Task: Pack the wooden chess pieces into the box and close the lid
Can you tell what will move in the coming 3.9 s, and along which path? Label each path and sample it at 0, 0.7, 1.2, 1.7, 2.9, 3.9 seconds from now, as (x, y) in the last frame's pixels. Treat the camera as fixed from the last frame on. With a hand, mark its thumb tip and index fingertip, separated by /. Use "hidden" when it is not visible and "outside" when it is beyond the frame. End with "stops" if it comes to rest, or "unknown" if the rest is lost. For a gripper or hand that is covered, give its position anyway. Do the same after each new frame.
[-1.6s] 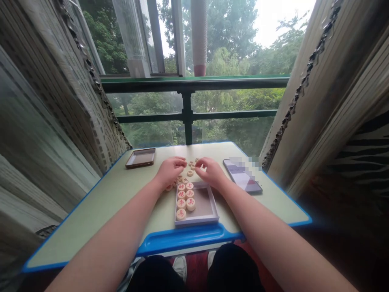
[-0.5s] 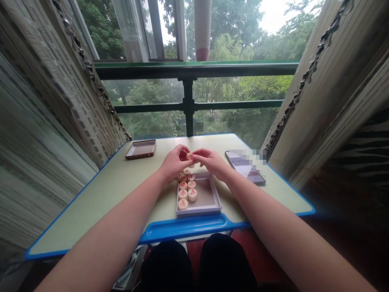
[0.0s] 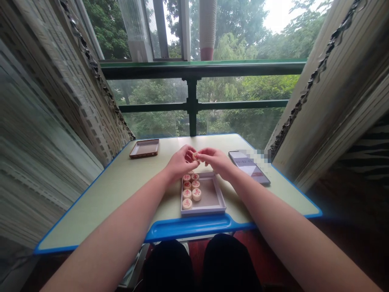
round wooden chess piece with red character: (196, 156) (198, 156) (202, 189) (207, 201) (194, 204) (194, 204)
left hand: (200, 163)/(196, 154) (202, 161)/(197, 155) (197, 157)/(196, 160) (199, 161)/(196, 164) (199, 162)/(196, 164) (171, 183)/(174, 176)
right hand: (196, 156)/(197, 156) (201, 157)/(200, 156) (208, 184)/(206, 183) (216, 195)/(209, 196) (205, 205)/(209, 195) (207, 174)/(205, 175)

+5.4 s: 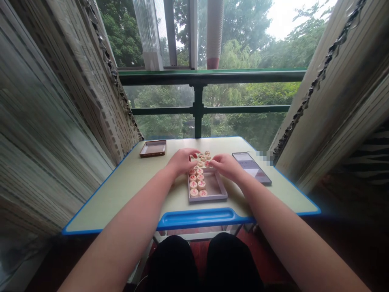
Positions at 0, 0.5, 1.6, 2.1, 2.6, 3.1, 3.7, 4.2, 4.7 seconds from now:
round wooden chess piece with red character: (208, 163) (213, 178) (208, 184) (208, 184) (204, 190) (199, 200) stops
left hand: (198, 161)/(200, 155) (194, 159)/(195, 161) (195, 159)/(194, 162) (195, 160)/(194, 163) (195, 160)/(194, 163) (195, 161)/(194, 164) (192, 164)/(195, 167) (185, 162)/(190, 163) (184, 162)/(190, 154)
right hand: (210, 161)/(212, 169) (212, 174)/(217, 179) (211, 185)/(208, 179) (210, 187)/(210, 183) (207, 194)/(207, 187) (209, 188)/(206, 185) (209, 170)/(207, 168) (209, 174)/(205, 175) (207, 160)/(208, 151)

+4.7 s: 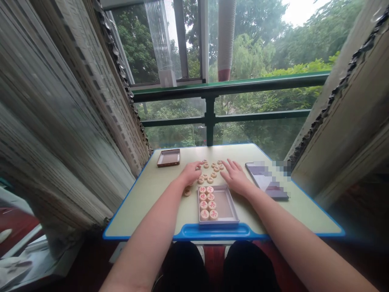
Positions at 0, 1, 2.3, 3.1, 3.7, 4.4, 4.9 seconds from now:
left hand: (198, 172)/(203, 164) (200, 171)/(205, 167) (196, 171)/(201, 171) (192, 174)/(199, 173) (188, 178)/(198, 169) (201, 174)/(199, 171) (199, 167)/(199, 169)
right hand: (220, 172)/(221, 162) (214, 169)/(210, 171) (232, 182)/(221, 175) (224, 179)/(220, 177) (224, 174)/(217, 171) (217, 180)/(216, 178) (214, 181)/(214, 178)

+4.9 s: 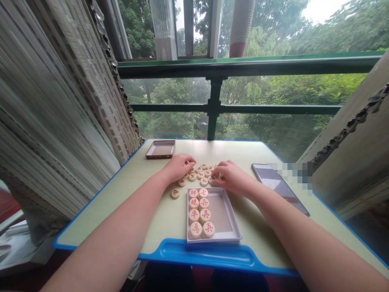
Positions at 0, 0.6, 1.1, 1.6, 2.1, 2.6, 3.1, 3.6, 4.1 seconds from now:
round wooden chess piece with black character: hidden hidden hidden hidden hidden hidden (221, 181) (218, 183) (219, 201)
left hand: (194, 163)/(195, 165) (204, 173)/(204, 174) (207, 178)/(206, 179) (208, 178)/(204, 181) (214, 184)/(214, 189) (214, 188)/(211, 194) (213, 188)/(212, 193) (211, 189)/(211, 193) (209, 191)/(209, 193)
right hand: (212, 182)/(212, 178) (214, 178)/(213, 177) (217, 178)/(214, 178) (213, 179)/(218, 178) (216, 180)/(217, 178) (224, 180)/(219, 177) (229, 183)/(223, 183) (220, 185)/(216, 181) (221, 193)/(224, 201)

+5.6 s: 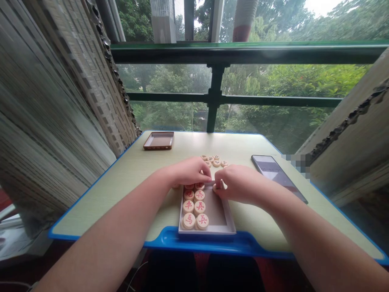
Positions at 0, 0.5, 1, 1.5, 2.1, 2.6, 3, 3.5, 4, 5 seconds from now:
round wooden chess piece with black character: hidden hidden hidden hidden hidden hidden (194, 161) (214, 149) (225, 144) (217, 167)
left hand: (210, 181)/(208, 184) (209, 181)/(208, 184) (209, 182)/(209, 184) (198, 161)/(196, 160) (186, 161)/(192, 158) (194, 162)/(194, 158) (194, 163)/(193, 159) (212, 149)/(208, 150) (211, 152)/(210, 146) (213, 171)/(213, 164)
right hand: (220, 189)/(221, 190) (220, 190)/(215, 187) (220, 191)/(216, 188) (235, 158)/(230, 159) (216, 164)/(212, 159) (213, 165)/(209, 162) (216, 164)/(210, 163) (210, 160)/(210, 148) (219, 151)/(216, 143) (227, 157)/(219, 154)

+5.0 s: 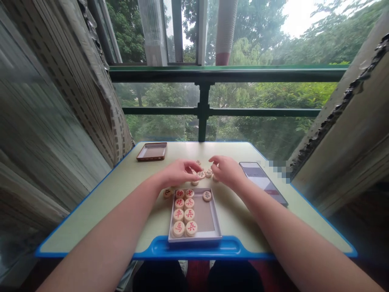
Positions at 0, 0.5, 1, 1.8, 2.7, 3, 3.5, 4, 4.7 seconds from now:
round wooden chess piece with black character: (201, 174) (207, 195) (209, 196) (204, 190) stops
round wooden chess piece with black character: hidden hidden hidden hidden (210, 167) (211, 170) (209, 159) (200, 164) (198, 163)
white open chess box: (195, 215) (195, 215) (195, 215) (195, 215) (197, 207) (192, 204) (188, 197) stops
left hand: (202, 178)/(202, 172) (205, 194)/(206, 186) (209, 199)/(208, 189) (201, 185)/(199, 183) (198, 181)/(200, 185) (195, 180)/(199, 183) (193, 176)/(196, 179) (202, 171)/(199, 164) (198, 168)/(196, 164)
right hand: (215, 164)/(208, 162) (213, 166)/(208, 165) (206, 170)/(200, 169) (206, 171)/(203, 171) (213, 166)/(208, 166) (210, 167)/(211, 167) (207, 160)/(207, 157) (200, 165)/(203, 162) (202, 161)/(202, 161)

